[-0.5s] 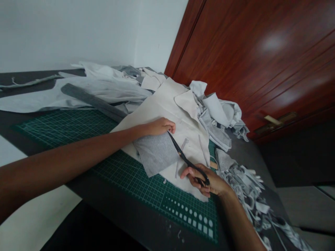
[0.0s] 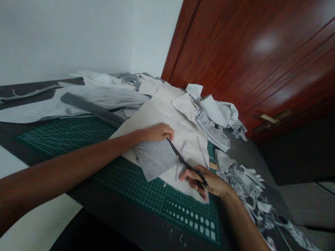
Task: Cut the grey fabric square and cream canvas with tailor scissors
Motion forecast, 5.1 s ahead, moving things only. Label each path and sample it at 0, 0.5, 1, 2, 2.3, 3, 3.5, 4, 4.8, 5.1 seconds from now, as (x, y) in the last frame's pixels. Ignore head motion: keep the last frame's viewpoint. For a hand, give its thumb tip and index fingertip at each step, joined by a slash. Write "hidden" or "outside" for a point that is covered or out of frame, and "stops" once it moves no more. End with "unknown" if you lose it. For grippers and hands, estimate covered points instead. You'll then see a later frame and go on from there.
black tailor scissors: (186, 165) (190, 165) (191, 166) (199, 160) stops
grey fabric square: (155, 158) (156, 159) (158, 158) (159, 158) (159, 157) (158, 157) (157, 155) (155, 153) (154, 152) (157, 143)
left hand: (169, 135)/(170, 142) (171, 137)/(170, 143) (168, 135)/(170, 142) (169, 135)/(171, 139) (169, 134)/(177, 138) (167, 132)/(178, 126) (166, 132)/(174, 131) (171, 134)/(173, 136) (174, 137)/(168, 139) (172, 127)/(171, 126)
right hand: (186, 171)/(179, 181) (192, 169)/(185, 179) (201, 184)/(194, 182) (219, 161)/(215, 162) (203, 147)/(202, 138) (232, 124)/(229, 122) (254, 127)/(251, 129) (278, 133)/(275, 146) unknown

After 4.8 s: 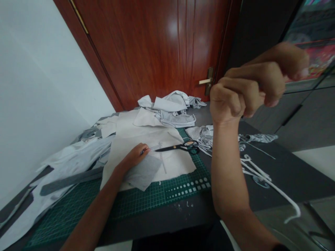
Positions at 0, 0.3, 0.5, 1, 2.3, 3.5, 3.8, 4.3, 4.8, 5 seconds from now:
black tailor scissors: (180, 147) (180, 147) (180, 147) (180, 147) (184, 139) (167, 153) (167, 152) stops
grey fabric square: (144, 171) (142, 163) (140, 161) (137, 162) (140, 162) (142, 168) (142, 167) (144, 168) (148, 172) (150, 174)
left hand: (149, 149)/(148, 153) (143, 144)/(143, 143) (153, 149)/(155, 145) (161, 155)/(165, 148) (132, 146)/(133, 148) (139, 155)/(140, 155) (139, 154)/(141, 155) (141, 156)/(143, 153) (147, 158)/(150, 154) (149, 158)/(152, 155)
right hand: (284, 57)/(287, 81) (276, 79)/(273, 85) (216, 70)/(215, 81) (178, 121)/(176, 125) (197, 143)/(191, 142) (175, 163)/(177, 159) (175, 163)/(177, 159) (170, 163)/(172, 157) (172, 164)/(173, 159) (172, 164)/(174, 160)

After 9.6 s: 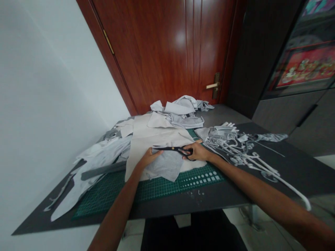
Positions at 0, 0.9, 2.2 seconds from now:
right hand: (184, 158)/(190, 156) (189, 157)/(188, 157) (193, 157)/(188, 155)

